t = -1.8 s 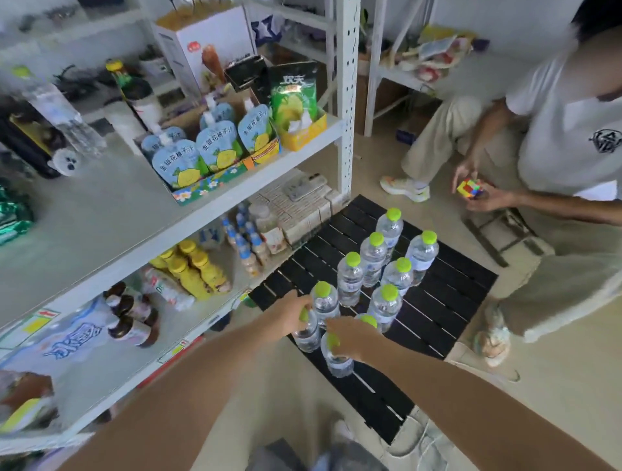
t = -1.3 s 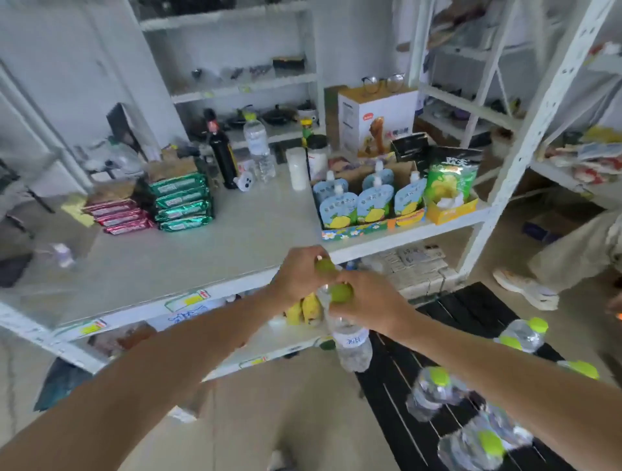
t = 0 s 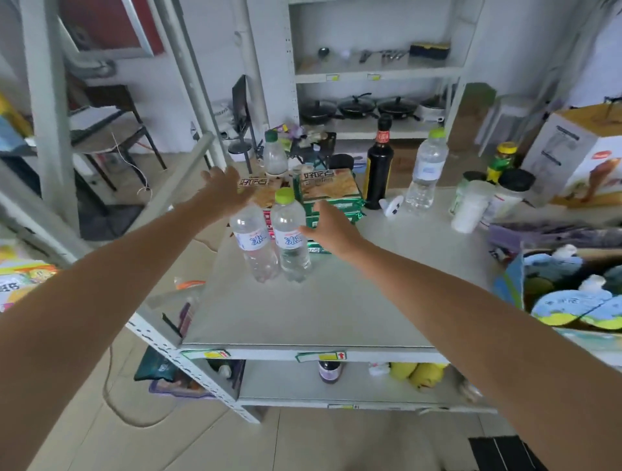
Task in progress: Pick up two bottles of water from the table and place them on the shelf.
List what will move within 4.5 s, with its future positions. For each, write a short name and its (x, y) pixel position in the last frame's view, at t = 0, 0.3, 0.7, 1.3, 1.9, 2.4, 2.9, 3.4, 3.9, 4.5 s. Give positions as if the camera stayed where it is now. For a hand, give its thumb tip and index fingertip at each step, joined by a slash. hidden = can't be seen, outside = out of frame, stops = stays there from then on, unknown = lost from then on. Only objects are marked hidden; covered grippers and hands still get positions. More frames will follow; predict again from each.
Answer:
clear water bottle with green cap: outside outside outside outside outside (245, 319) (231, 286) (241, 291) hidden hidden
clear water bottle with green cap: outside outside outside outside outside (314, 305) (285, 295) (296, 300) stops
left hand: (254, 188)/(234, 177) (378, 246)/(370, 224) outside outside (564, 466)/(553, 406) (251, 275)/(246, 252) (238, 254)/(233, 235) (228, 248)/(226, 240) (419, 361)/(400, 341) outside
right hand: (298, 228)/(314, 215) (449, 345)/(462, 338) outside outside outside (300, 275)/(309, 265) (266, 261)/(283, 247) (366, 337)/(386, 321) outside outside

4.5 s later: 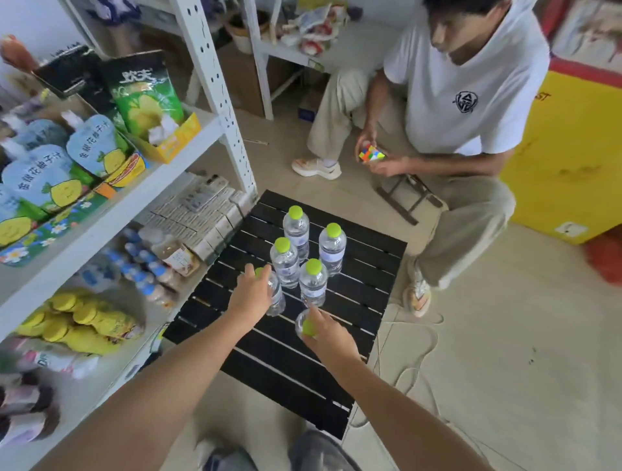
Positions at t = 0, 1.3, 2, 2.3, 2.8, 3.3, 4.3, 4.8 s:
clear water bottle with green cap: (271, 291) outside outside stops
clear water bottle with green cap: (308, 325) outside outside stops
clear water bottle with green cap: (285, 262) (285, 262) (285, 262) (285, 262) (285, 262) (283, 271) outside outside
clear water bottle with green cap: (313, 283) (313, 283) (313, 283) (313, 283) (313, 283) (296, 291) outside outside
left hand: (267, 286)/(268, 265) outside outside outside (268, 263)/(277, 239) (282, 270)/(283, 260) outside outside
right hand: (304, 330)/(310, 307) outside outside outside (302, 279)/(305, 259) (289, 285)/(302, 271) outside outside

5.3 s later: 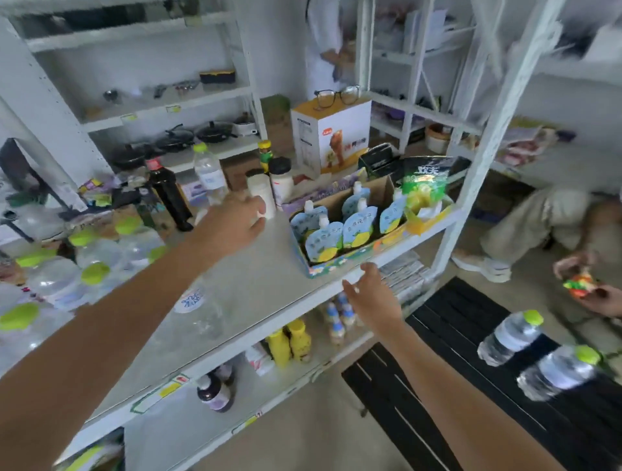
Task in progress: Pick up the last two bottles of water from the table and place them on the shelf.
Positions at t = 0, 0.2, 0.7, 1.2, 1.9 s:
clear water bottle with green cap: (509, 337) (509, 337) (515, 344) (502, 354) (314, 249)
clear water bottle with green cap: (558, 372) (558, 372) (557, 377) (546, 386) (370, 289)
left hand: (260, 217)/(257, 211) (393, 280)/(389, 275) (533, 333)/(540, 312) (532, 343)/(530, 333) (325, 192)/(318, 187)
right hand: (344, 279)/(361, 265) (480, 309)/(495, 301) (580, 372)/(571, 349) (561, 370)/(567, 359) (355, 245)/(358, 220)

